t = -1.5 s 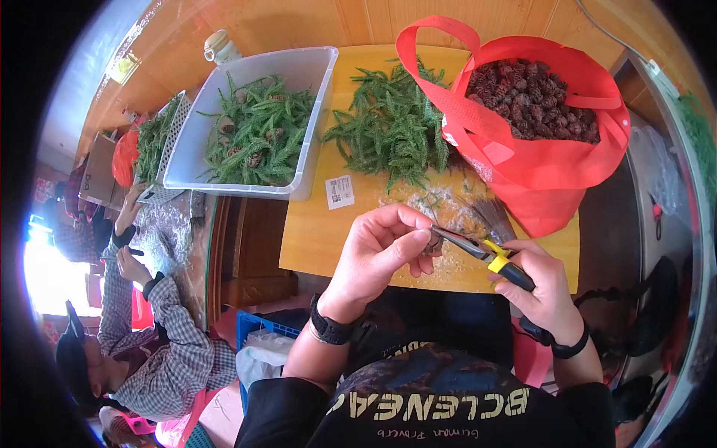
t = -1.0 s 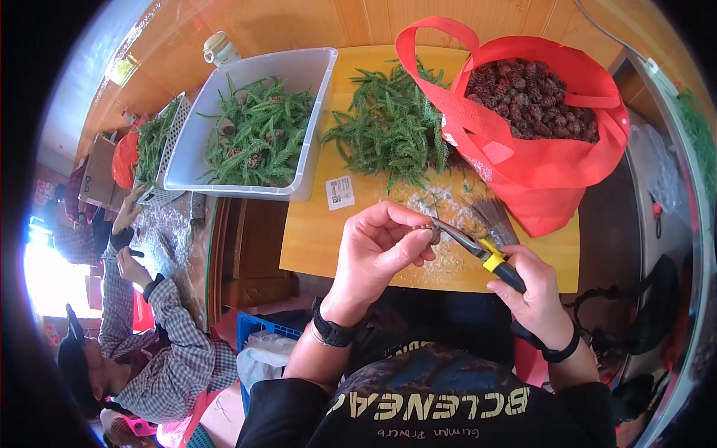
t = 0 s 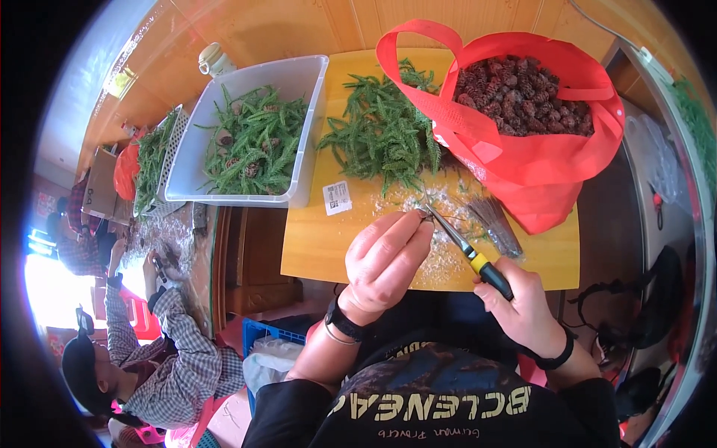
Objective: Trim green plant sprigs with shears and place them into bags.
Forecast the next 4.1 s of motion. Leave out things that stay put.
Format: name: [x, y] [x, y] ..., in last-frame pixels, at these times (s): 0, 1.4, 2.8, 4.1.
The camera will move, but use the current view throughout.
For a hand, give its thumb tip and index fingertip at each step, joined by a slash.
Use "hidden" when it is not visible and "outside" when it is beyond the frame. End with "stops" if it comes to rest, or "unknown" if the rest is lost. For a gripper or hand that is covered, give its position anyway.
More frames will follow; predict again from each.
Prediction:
yellow and black needle-nose pliers: [473, 255] [506, 226] [514, 233] [514, 233]
small wired pine cone: [426, 222] [439, 238] [472, 231] [462, 211]
green artificial fir sprig: hidden hidden [384, 154] [395, 199]
left hand: [419, 232]/[426, 231] [447, 258]/[431, 231] [374, 166]/[361, 143] [377, 219]/[358, 162]
right hand: [479, 286]/[486, 277] [503, 265]/[501, 242] [475, 234]/[458, 216] [425, 209]/[451, 211]

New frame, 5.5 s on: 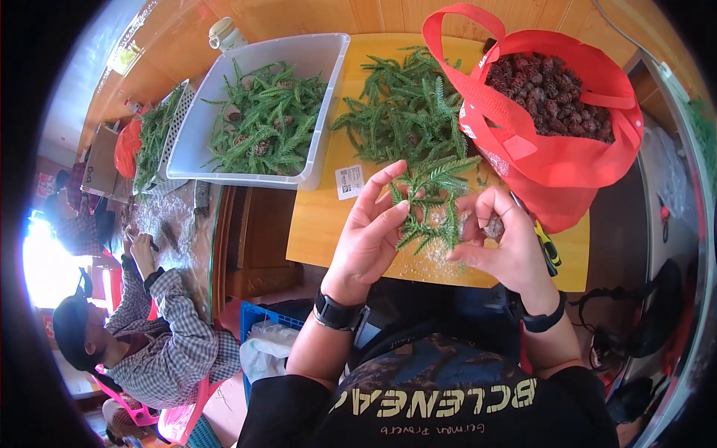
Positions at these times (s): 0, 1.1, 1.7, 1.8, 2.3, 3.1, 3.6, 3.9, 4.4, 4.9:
small wired pine cone: [493, 227] [498, 231] [496, 234] [496, 234] [495, 235] [493, 236] [505, 230] [525, 232] [500, 241] [500, 243]
green artificial fir sprig: [429, 213] [448, 222] [443, 223] [443, 223] [439, 219] [440, 216] [446, 224] [437, 219] [439, 215] [437, 225]
left hand: [405, 204]/[399, 161] [457, 281]/[440, 202] [442, 261]/[429, 171] [447, 260]/[424, 165] [448, 249]/[408, 161] [453, 246]/[402, 157] [448, 247]/[427, 179] [421, 221]/[414, 205] [429, 226]/[411, 178] [420, 217]/[450, 197]
right hand: [446, 254]/[483, 226] [460, 248]/[494, 223] [463, 258]/[488, 232] [462, 254]/[489, 231] [466, 248]/[487, 232] [463, 250]/[485, 234] [467, 245]/[496, 226] [478, 238]/[515, 229] [462, 240]/[497, 241] [461, 251]/[495, 243]

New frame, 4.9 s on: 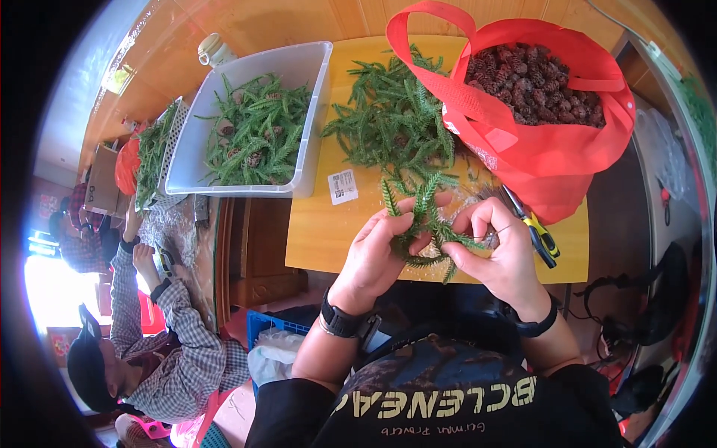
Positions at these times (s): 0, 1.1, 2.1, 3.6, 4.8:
small wired pine cone: [488, 239] [510, 246] [453, 239] [440, 239] hidden
green artificial fir sprig: [423, 224] [413, 220] [418, 223] [401, 238] [413, 247]
left hand: [406, 217]/[436, 195] [415, 232]/[397, 226] [429, 240]/[412, 229] [424, 238]/[416, 230] [436, 244]/[420, 233]
right hand: [450, 249]/[483, 239] [485, 258]/[506, 244] [444, 253]/[465, 200] [439, 254]/[434, 216] [445, 245]/[442, 213]

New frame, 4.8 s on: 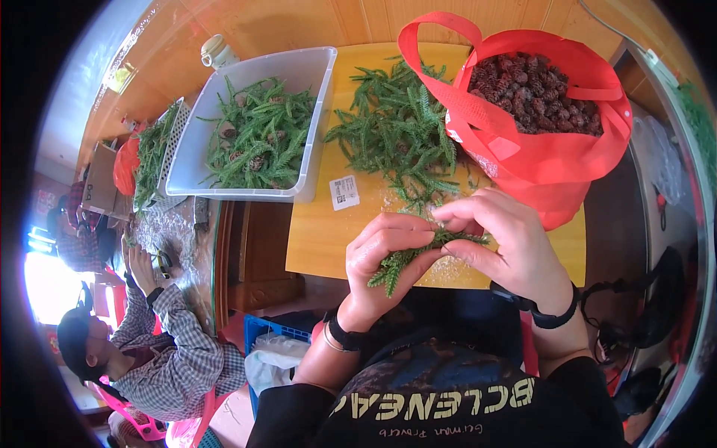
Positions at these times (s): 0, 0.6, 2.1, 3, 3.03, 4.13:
yellow and black needle-nose pliers: [553, 254] [553, 254] hidden [533, 229] [535, 230] [506, 279]
small wired pine cone: hidden hidden hidden [432, 286] [431, 286] [425, 307]
green artificial fir sprig: [417, 252] [411, 266] [422, 259] [438, 274] [437, 275] [436, 298]
left hand: [439, 250]/[424, 238] [452, 264]/[436, 251] [451, 258]/[439, 250] [431, 283]/[427, 253] [430, 283]/[426, 253] [421, 309]/[434, 278]
right hand: [448, 250]/[446, 219] [447, 255]/[452, 235] [455, 252]/[457, 238] [545, 257]/[547, 241] [549, 258]/[551, 244] [528, 320]/[536, 280]

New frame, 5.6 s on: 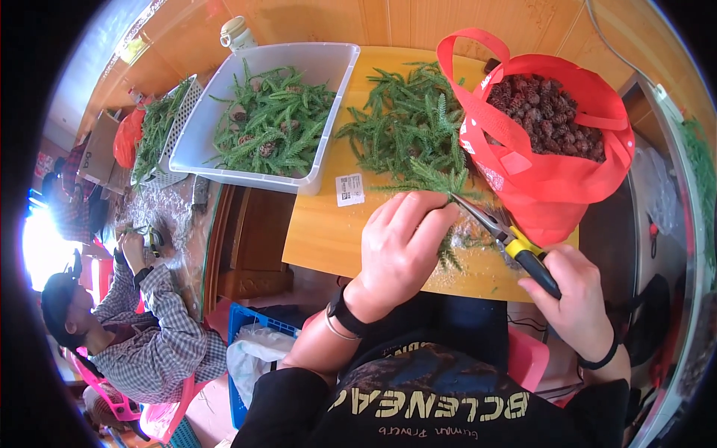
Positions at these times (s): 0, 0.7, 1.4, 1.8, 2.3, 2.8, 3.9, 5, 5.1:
yellow and black needle-nose pliers: [510, 239] [511, 206] stops
small wired pine cone: hidden [434, 279] [441, 291] [444, 297] [449, 296] [454, 294] [464, 308] hidden hidden
green artificial fir sprig: [437, 196] [437, 267] [456, 275] [455, 282] [456, 272] [458, 284] [466, 294] [454, 276] [457, 278]
left hand: [443, 223]/[445, 213] [437, 273]/[435, 251] [459, 286]/[458, 268] [457, 289]/[453, 270] [464, 283]/[464, 268] [460, 291]/[457, 268] [470, 299]/[471, 278] [468, 275]/[466, 269] [469, 277]/[464, 274]
right hand: [525, 286]/[548, 277] [531, 260]/[536, 247] [474, 273]/[481, 261] [484, 278]/[480, 258] [489, 269]/[491, 253] [493, 285]/[485, 266] [500, 287]/[504, 267] [495, 274]/[507, 254] [497, 274]/[506, 250]

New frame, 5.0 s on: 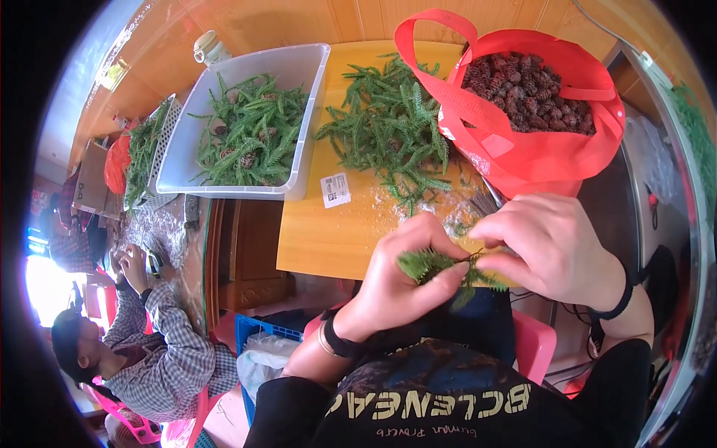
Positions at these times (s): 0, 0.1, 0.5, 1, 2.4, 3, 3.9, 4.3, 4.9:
yellow and black needle-nose pliers: [495, 194] [495, 194] [495, 194] [495, 194] [505, 219] [525, 234] [512, 241] [515, 243] [522, 260]
small wired pine cone: hidden hidden hidden [441, 292] [434, 257] [443, 253] hidden hidden hidden
green artificial fir sprig: [443, 269] [445, 271] [449, 273] [447, 281] [423, 244] [429, 241] [418, 247] [416, 247] [423, 259]
left hand: [458, 266]/[455, 260] [458, 268]/[453, 266] [460, 263]/[457, 257] [458, 272]/[454, 271] [430, 253]/[426, 227] [442, 254]/[436, 230] [433, 249]/[426, 241] [433, 252]/[424, 244] [434, 268]/[433, 257]
right hand: [486, 263]/[495, 241] [487, 263]/[493, 238] [495, 256]/[500, 244] [493, 266]/[490, 252] [510, 242]/[522, 230] [554, 269]/[558, 244] [543, 267]/[549, 246] [546, 266]/[550, 247] [551, 294]/[558, 255]

